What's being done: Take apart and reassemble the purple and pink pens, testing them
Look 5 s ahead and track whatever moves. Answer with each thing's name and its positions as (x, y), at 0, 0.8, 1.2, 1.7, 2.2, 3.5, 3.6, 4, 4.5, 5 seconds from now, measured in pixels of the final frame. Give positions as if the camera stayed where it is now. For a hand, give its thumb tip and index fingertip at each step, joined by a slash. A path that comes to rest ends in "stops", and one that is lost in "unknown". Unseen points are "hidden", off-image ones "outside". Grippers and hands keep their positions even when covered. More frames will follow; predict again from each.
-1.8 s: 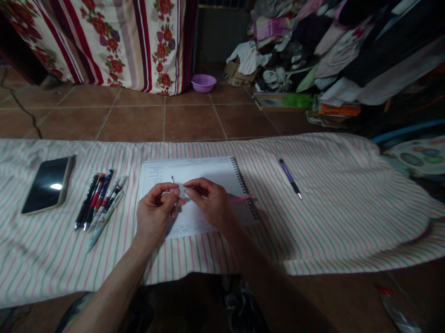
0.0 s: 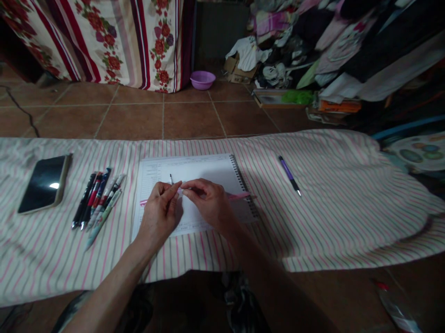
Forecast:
left hand: (177, 194)/(184, 183) (181, 195)/(180, 192) (179, 194)/(178, 193) (178, 194)/(178, 195) (177, 190)/(180, 183) (177, 191)/(176, 186) stops

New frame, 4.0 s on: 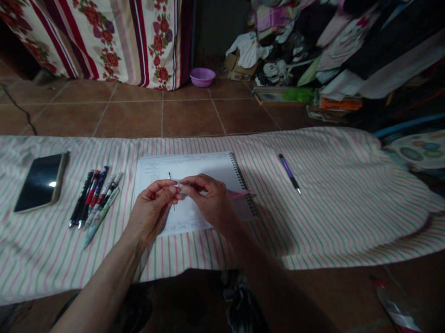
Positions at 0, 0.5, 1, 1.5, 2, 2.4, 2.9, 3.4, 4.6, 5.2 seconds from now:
right hand: (184, 186)/(178, 185) (183, 187)/(178, 186) (183, 187)/(178, 186) (182, 187)/(177, 186) (183, 188)/(179, 186) (184, 189)/(178, 186) (184, 188)/(178, 187) (183, 188)/(178, 188) (182, 188)/(179, 191) (182, 189)/(181, 194)

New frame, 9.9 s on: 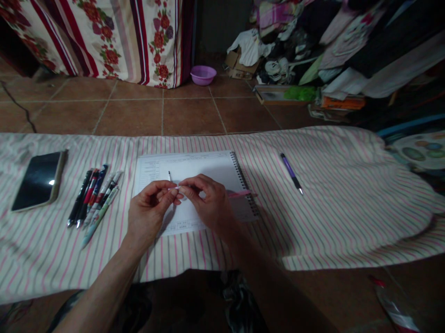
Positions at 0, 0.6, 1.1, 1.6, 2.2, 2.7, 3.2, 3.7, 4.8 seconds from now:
left hand: (180, 190)/(175, 187) (181, 191)/(177, 189) (183, 193)/(179, 191) (183, 192)/(180, 189) (183, 194)/(182, 190) (183, 194)/(181, 192) (184, 193)/(176, 187) (182, 198)/(175, 197) (156, 198)/(158, 190)
right hand: (181, 187)/(180, 189) (182, 186)/(182, 192) (181, 186)/(184, 197) (182, 185)/(186, 198) (181, 187)/(184, 198) (181, 189)/(185, 201) (182, 190)/(177, 189) stops

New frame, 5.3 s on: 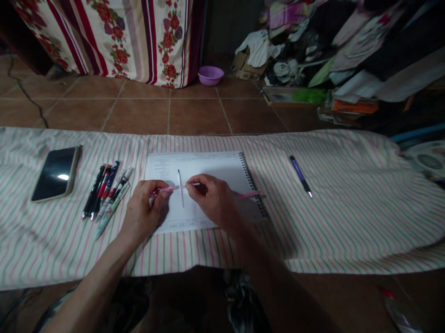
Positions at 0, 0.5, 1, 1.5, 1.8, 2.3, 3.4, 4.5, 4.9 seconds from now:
left hand: (168, 190)/(168, 189) (170, 191)/(173, 188) (172, 192)/(174, 187) (172, 194)/(176, 189) (173, 194)/(177, 189) (172, 195)/(176, 188) (171, 196)/(174, 192) (175, 197)/(175, 193) (176, 198)/(175, 194)
right hand: (189, 185)/(187, 187) (189, 183)/(187, 185) (186, 186)/(185, 189) (181, 190)/(180, 191) (180, 190)/(179, 190) (179, 191)/(174, 188) (178, 194)/(179, 194) (181, 191)/(174, 187) (180, 193)/(173, 188)

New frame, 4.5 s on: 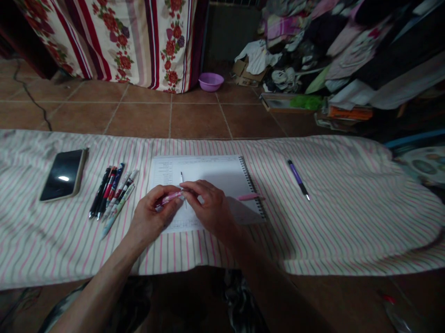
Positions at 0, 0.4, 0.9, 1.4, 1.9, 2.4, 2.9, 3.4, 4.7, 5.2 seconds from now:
thin white ink refill: (182, 179) (182, 179) (182, 179) (182, 179) (182, 179) (182, 179) (182, 179) (183, 191) (196, 173) (201, 179)
left hand: (180, 198)/(179, 194) (180, 199)/(179, 196) (179, 199)/(178, 197) (178, 199)/(176, 197) (176, 198)/(173, 197) (174, 199)/(171, 197) (174, 198)/(172, 197) (171, 199)/(169, 199) (172, 198)/(170, 196) (174, 198)/(172, 195)
right hand: (185, 192)/(178, 188) (184, 194)/(177, 190) (186, 194)/(179, 188) (194, 188)/(191, 186) (223, 171)/(221, 172) (224, 188)/(222, 186) (186, 192)/(192, 194) (182, 195)/(189, 193) (192, 179)/(194, 176) (192, 180)/(195, 185)

